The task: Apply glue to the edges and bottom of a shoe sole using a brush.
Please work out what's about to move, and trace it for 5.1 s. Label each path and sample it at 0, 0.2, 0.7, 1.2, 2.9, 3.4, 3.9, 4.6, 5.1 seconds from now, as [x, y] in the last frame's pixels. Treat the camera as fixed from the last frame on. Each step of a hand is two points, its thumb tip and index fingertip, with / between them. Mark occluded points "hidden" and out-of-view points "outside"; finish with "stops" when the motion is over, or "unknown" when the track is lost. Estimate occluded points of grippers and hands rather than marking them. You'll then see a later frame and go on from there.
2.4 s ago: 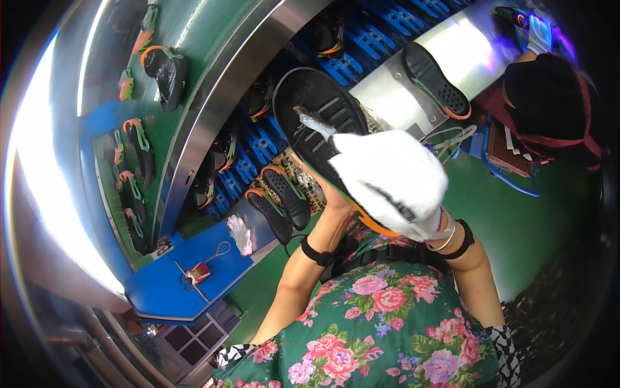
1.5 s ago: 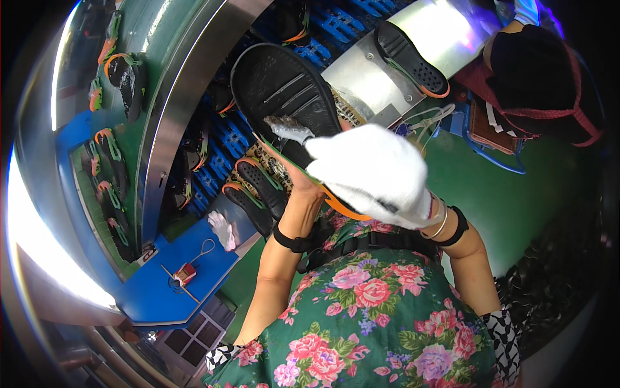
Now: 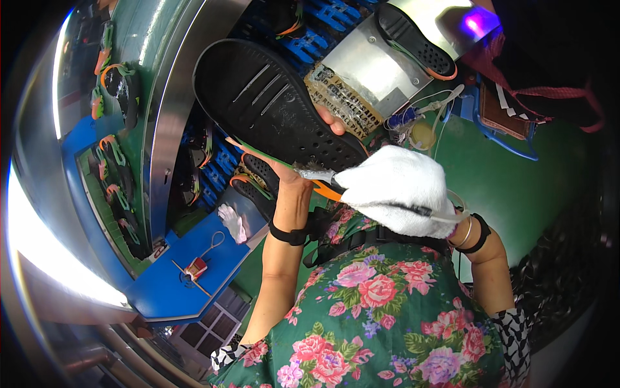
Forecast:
black shoe sole with orange and green trim: [276, 116] [274, 114] [274, 105] [268, 101] [291, 84] [283, 76] [277, 73] [256, 77] [265, 82]
glue brush with feed tube: [339, 180] [347, 170] [346, 170] [356, 162] [389, 163] [389, 169] [387, 165] [371, 173] [378, 168]
left hand: [241, 140]/[316, 112] [228, 144]/[310, 110] [222, 139]/[309, 99] [231, 128]/[301, 93] [234, 122]/[323, 68] [254, 100]/[327, 75] [252, 96]/[334, 72] [213, 111]/[312, 80] [198, 144]/[314, 76]
right hand: [361, 205]/[352, 195] [369, 195]/[364, 186] [367, 189]/[363, 178] [375, 179]/[375, 169] [406, 190]/[409, 181] [406, 199]/[401, 190] [409, 199]/[408, 195] [393, 208]/[382, 205] [396, 202]/[391, 198]

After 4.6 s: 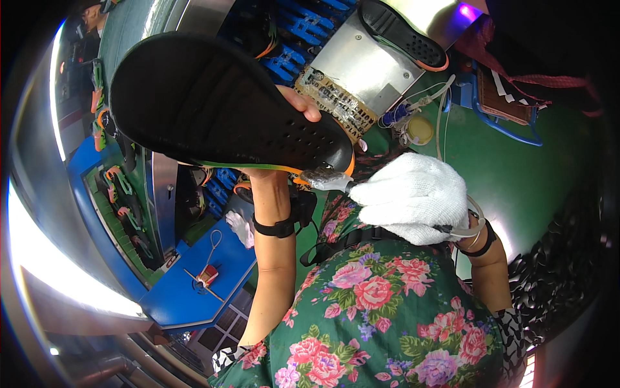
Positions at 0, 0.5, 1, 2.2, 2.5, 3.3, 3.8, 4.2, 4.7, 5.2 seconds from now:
black shoe sole with orange and green trim: [232, 109] [243, 109] [269, 97] [360, 105] [360, 110] [345, 113] [326, 108] [334, 96] [307, 86] [279, 77]
glue brush with feed tube: [354, 187] [361, 181] [370, 173] [363, 189] [364, 195] [372, 131] [340, 107] [309, 121] [315, 105] [329, 118]
left hand: [198, 145]/[287, 103] [191, 173]/[289, 98] [202, 137]/[300, 78] [308, 64]/[376, 88] [322, 65]/[373, 89] [294, 117]/[338, 102] [284, 115]/[354, 81] [312, 117]/[360, 101] [271, 102]/[340, 61] [244, 103]/[325, 38]
right hand: [379, 218]/[365, 218] [382, 212]/[374, 210] [390, 185]/[388, 176] [383, 215]/[370, 211] [388, 207]/[380, 204] [391, 156]/[382, 142] [372, 144]/[350, 129] [355, 161]/[328, 127] [340, 147]/[322, 136] [360, 147]/[355, 140]

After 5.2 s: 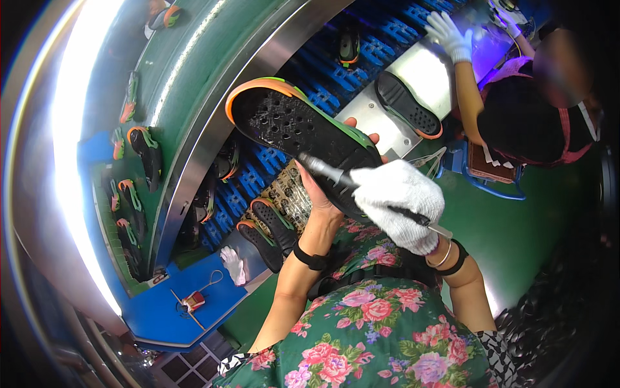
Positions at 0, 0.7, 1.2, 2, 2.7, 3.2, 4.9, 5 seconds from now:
black shoe sole with orange and green trim: [308, 141] [305, 145] [311, 142] [330, 149] [353, 155] [351, 179] [296, 203] [281, 216]
glue brush with feed tube: [347, 180] [355, 194] [350, 229] [346, 226] [350, 225] [378, 138] [400, 171] [386, 168]
left hand: [277, 156]/[347, 116] [268, 154]/[326, 111] [263, 153]/[315, 106] [282, 149]/[340, 138] [317, 149]/[341, 146] [325, 164]/[368, 167] [283, 207]/[311, 195] [276, 219]/[295, 205]
right hand: [365, 203]/[363, 198] [370, 218]/[366, 210] [370, 243]/[367, 231] [365, 247]/[357, 238] [369, 243]/[360, 240] [386, 168]/[375, 159] [412, 173]/[407, 160] [397, 168]/[393, 156]

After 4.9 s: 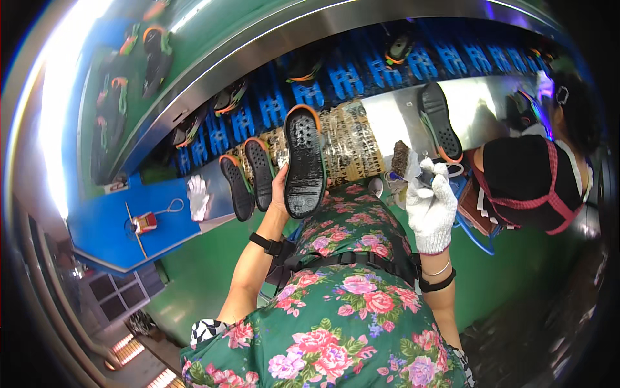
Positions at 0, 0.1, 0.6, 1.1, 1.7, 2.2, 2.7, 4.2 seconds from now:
black shoe sole with orange and green trim: [304, 162] [279, 169] [234, 184] [238, 180] stops
glue brush with feed tube: [423, 176] [408, 167] [380, 165] [375, 158] [388, 165] [397, 162] [387, 159] [368, 98]
black shoe sole with orange and green trim: hidden hidden hidden hidden outside outside [242, 54] [350, 129]
left hand: [280, 162]/[314, 161] [265, 171]/[290, 165] [223, 196]/[242, 179] [232, 225]/[259, 219] outside outside [234, 91]/[212, 67] [303, 132]/[354, 122]
right hand: [434, 184]/[434, 169] [419, 172]/[419, 159] [394, 166]/[391, 155] [386, 160]/[386, 150] [398, 173]/[401, 164] [406, 169]/[407, 160] [402, 166]/[399, 155] [379, 142]/[370, 109]

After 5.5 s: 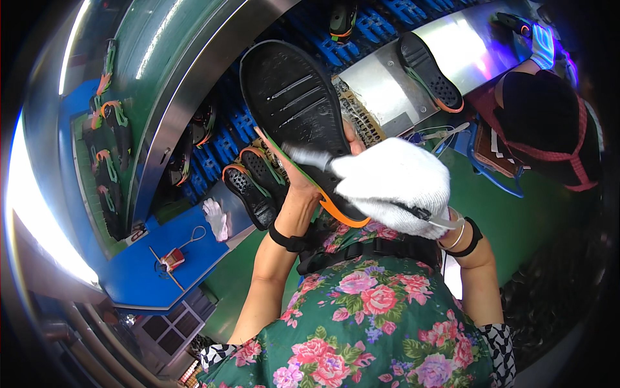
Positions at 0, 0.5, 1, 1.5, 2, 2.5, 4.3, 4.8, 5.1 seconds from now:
glue brush with feed tube: [334, 165] [333, 180] [345, 182] [353, 182] [364, 186] [368, 192] hidden [391, 184] [395, 192]
black shoe sole with orange and green trim: [302, 128] [288, 120] [287, 118] [292, 110] [293, 108] [308, 106] [335, 94] [338, 98] [332, 94]
left hand: [267, 135]/[342, 129] [231, 144]/[317, 97] [228, 145]/[308, 94] [224, 138]/[311, 92] [221, 141]/[315, 96] [243, 136]/[328, 103] [245, 124]/[341, 87] [276, 115]/[345, 101] [286, 105]/[343, 100]
right hand: [355, 199]/[342, 185] [353, 211]/[343, 201] [367, 209]/[359, 196] [375, 204]/[373, 195] [381, 199]/[379, 186] [387, 203]/[385, 192] unknown

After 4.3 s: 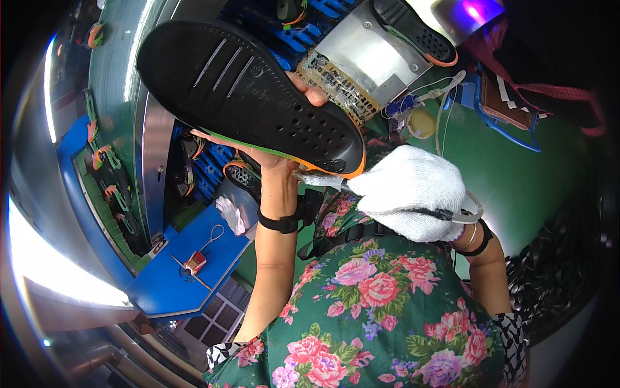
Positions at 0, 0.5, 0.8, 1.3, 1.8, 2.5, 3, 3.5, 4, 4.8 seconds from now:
glue brush with feed tube: hidden [359, 172] [364, 181] [372, 172] [361, 172] [341, 193] [351, 123] [342, 108] [307, 107] [331, 93]
black shoe sole with orange and green trim: [252, 100] [239, 112] [234, 109] [249, 99] [310, 91] [345, 102] [339, 109] [336, 102] [338, 91] [288, 76]
left hand: [198, 145]/[281, 78] [214, 134]/[285, 94] [221, 120]/[284, 93] [236, 127]/[300, 94] [210, 93]/[319, 40] [285, 58]/[358, 76] [320, 110]/[346, 104] [274, 126]/[333, 98] [295, 114]/[350, 93] [258, 89]/[323, 43]

